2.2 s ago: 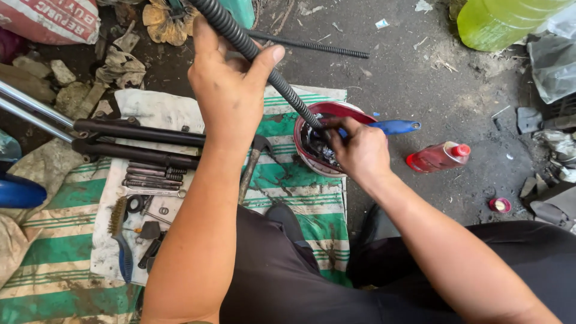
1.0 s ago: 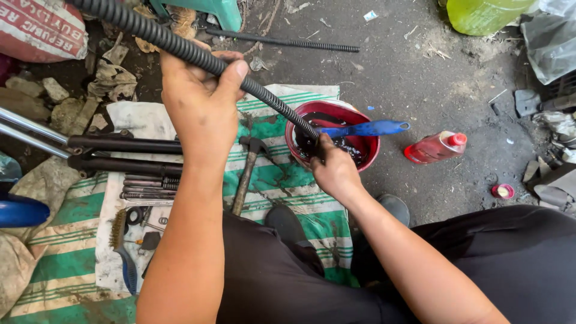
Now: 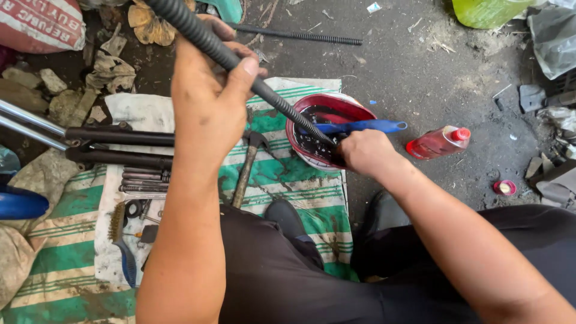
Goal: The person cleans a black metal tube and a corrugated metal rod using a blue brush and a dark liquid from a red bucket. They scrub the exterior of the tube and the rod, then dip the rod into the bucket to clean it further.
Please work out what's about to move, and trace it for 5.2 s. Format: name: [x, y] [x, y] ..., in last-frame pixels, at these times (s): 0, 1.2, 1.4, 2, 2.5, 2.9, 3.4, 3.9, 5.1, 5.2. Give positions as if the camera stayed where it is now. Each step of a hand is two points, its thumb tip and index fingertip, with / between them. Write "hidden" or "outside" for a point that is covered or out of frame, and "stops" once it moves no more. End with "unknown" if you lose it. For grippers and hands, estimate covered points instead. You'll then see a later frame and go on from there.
long black coil spring: [236, 65] [242, 71] [245, 69] [247, 70] [246, 71] [258, 80] [253, 82] [254, 79] [251, 83] [246, 88]
small dirty yellow sponge: hidden [324, 143] [329, 148] [319, 131] [327, 141] [326, 136] [325, 128] [323, 120] [307, 121] [319, 136]
left hand: [245, 59]/[226, 35] [256, 80]/[235, 57] [256, 79]/[237, 55] [261, 82]/[241, 58] [273, 82]/[249, 63] [275, 94]/[263, 71] [267, 96]/[255, 73] [269, 91]/[257, 71] [273, 94]/[256, 83] [270, 96]/[255, 85]
right hand: [346, 149]/[344, 155] [323, 156]/[324, 127] [329, 157]/[328, 129] [321, 152]/[317, 121] [322, 146]/[323, 130] [341, 154]/[334, 150] [340, 151]/[341, 155] [338, 122]/[332, 112] [309, 156]/[311, 119] [314, 157]/[318, 125]

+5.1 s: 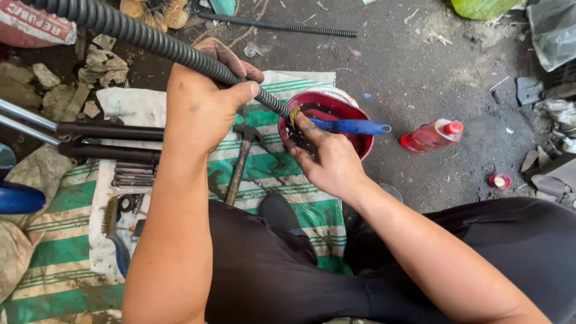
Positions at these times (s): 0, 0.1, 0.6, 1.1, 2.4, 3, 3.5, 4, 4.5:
blue scrub brush: [344, 127] [344, 127] [344, 127] [344, 127] [344, 127] [310, 139] [325, 146] [318, 157] [305, 157]
small dirty yellow sponge: [294, 117] [308, 132] [292, 118] hidden hidden [347, 141] [352, 146] [348, 140] [349, 140]
left hand: [254, 90]/[234, 79] [251, 92]/[234, 81] [251, 99]/[237, 78] [246, 99]/[232, 79] [252, 101]/[240, 85] [255, 105]/[241, 86] [250, 99]/[233, 81] [255, 100]/[240, 82] [252, 90]/[243, 75]
right hand: [296, 152]/[298, 114] [303, 153]/[306, 120] [295, 155]/[297, 115] [337, 148]/[337, 153] [314, 145]/[310, 131] [346, 141]/[342, 139] [358, 141]/[367, 137] [356, 165]/[345, 146] [341, 157]/[336, 134]

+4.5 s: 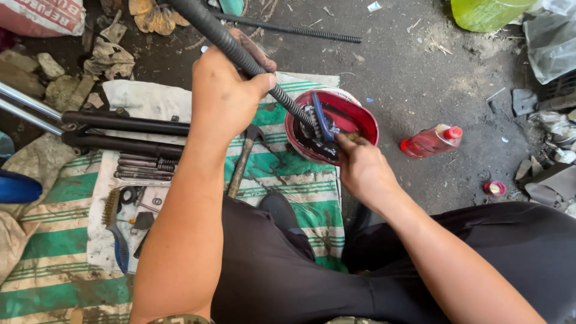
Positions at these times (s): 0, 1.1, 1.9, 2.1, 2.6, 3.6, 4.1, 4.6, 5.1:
long black coil spring: [252, 67] [248, 70] [244, 60] [249, 64] [242, 70] [231, 68] [233, 70] [239, 75] [225, 77]
blue scrub brush: [330, 133] [343, 125] [332, 124] [328, 131] [338, 129] [324, 124] [345, 135] [344, 123] [361, 116]
left hand: [266, 82]/[260, 66] [266, 79]/[256, 64] [268, 69]/[252, 56] [269, 74]/[259, 61] [265, 87]/[249, 73] [256, 94]/[245, 78] [257, 95]/[244, 79] [262, 103]/[252, 85] [244, 104]/[238, 81]
right hand: [345, 154]/[341, 133] [348, 139]/[345, 123] [342, 147]/[337, 120] [337, 148]/[332, 123] [346, 152]/[342, 129] [341, 150]/[334, 125] [359, 160]/[347, 135] [347, 136]/[345, 130] [338, 145]/[347, 151]

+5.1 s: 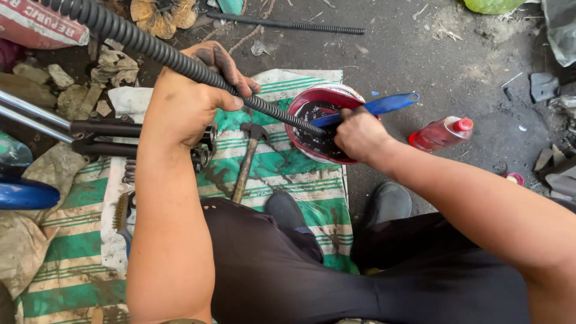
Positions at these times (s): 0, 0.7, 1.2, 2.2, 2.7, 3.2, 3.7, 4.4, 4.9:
long black coil spring: [216, 80] [216, 75] [205, 70] [230, 42] [209, 59] [172, 94] [182, 118] [213, 90] [213, 68]
blue scrub brush: [364, 110] [349, 120] [355, 113] [345, 134] [369, 89] [238, 100] [129, 108] [149, 105] [149, 105]
small dirty yellow sponge: hidden hidden [373, 125] [404, 86] [418, 69] hidden hidden hidden hidden
left hand: [237, 106]/[229, 83] [235, 91]/[219, 65] [229, 84]/[209, 62] [255, 63]/[254, 55] [231, 92]/[246, 84] [217, 121]/[215, 113] [214, 126]/[212, 119] [254, 107]/[243, 90] [245, 72]/[232, 61]
right hand: [343, 140]/[352, 147] [359, 117]/[361, 114] [377, 124]/[380, 121] [387, 120]/[391, 119] [403, 76]/[399, 72] [214, 66]/[213, 62] [182, 117]/[179, 118] [338, 132]/[341, 126] [342, 137]/[346, 141]

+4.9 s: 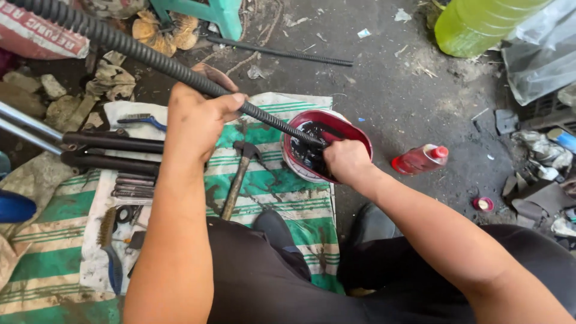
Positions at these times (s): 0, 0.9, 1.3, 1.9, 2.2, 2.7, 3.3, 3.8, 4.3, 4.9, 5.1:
long black coil spring: [218, 92] [222, 94] [223, 96] [222, 110] [221, 114] [219, 115] [222, 114] [214, 112] [211, 116] [214, 112] [208, 107]
small dirty yellow sponge: hidden [329, 143] [317, 148] [314, 155] [315, 156] [300, 141] hidden hidden [324, 142] hidden hidden
left hand: [247, 97]/[236, 86] [245, 101]/[233, 95] [249, 96]/[234, 96] [251, 111]/[239, 108] [253, 119]/[240, 116] [256, 123]/[242, 118] [259, 120]/[242, 112] [250, 114]/[230, 103] [247, 120]/[227, 111] [253, 122]/[236, 108] [250, 121]/[233, 98]
right hand: [330, 159]/[335, 163] [331, 147]/[334, 133] [320, 161]/[315, 134] [318, 168]/[312, 142] [320, 172]/[315, 146] [308, 165]/[302, 138] [333, 157]/[336, 164] [335, 144]/[340, 143] [325, 152]/[323, 142] [317, 147]/[315, 140] [340, 154]/[341, 158]

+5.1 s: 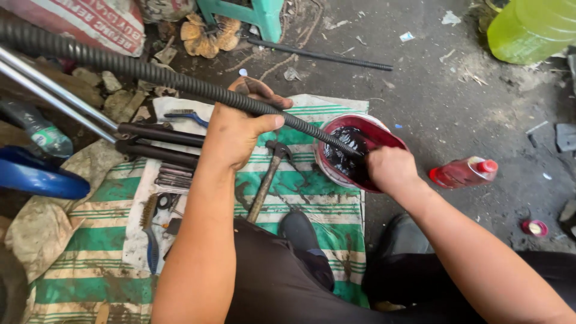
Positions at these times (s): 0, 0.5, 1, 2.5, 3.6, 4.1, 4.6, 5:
long black coil spring: [252, 106] [248, 107] [254, 106] [275, 113] [279, 90] [288, 93] [294, 98] [296, 106]
small dirty yellow sponge: hidden hidden [339, 146] [337, 148] [355, 155] [354, 154] stops
left hand: [290, 121]/[276, 99] [287, 123]/[275, 99] [287, 118]/[273, 112] [307, 124]/[303, 117] [305, 138]/[305, 72] [324, 127]/[320, 89] [320, 113]/[315, 99] [319, 118]/[314, 107]
right hand: [374, 161]/[375, 165] [366, 142]/[365, 137] [346, 152]/[338, 136] [342, 169]/[341, 142] [350, 159]/[351, 146] [349, 155]/[350, 143] [352, 174]/[351, 142] [349, 165]/[349, 144]

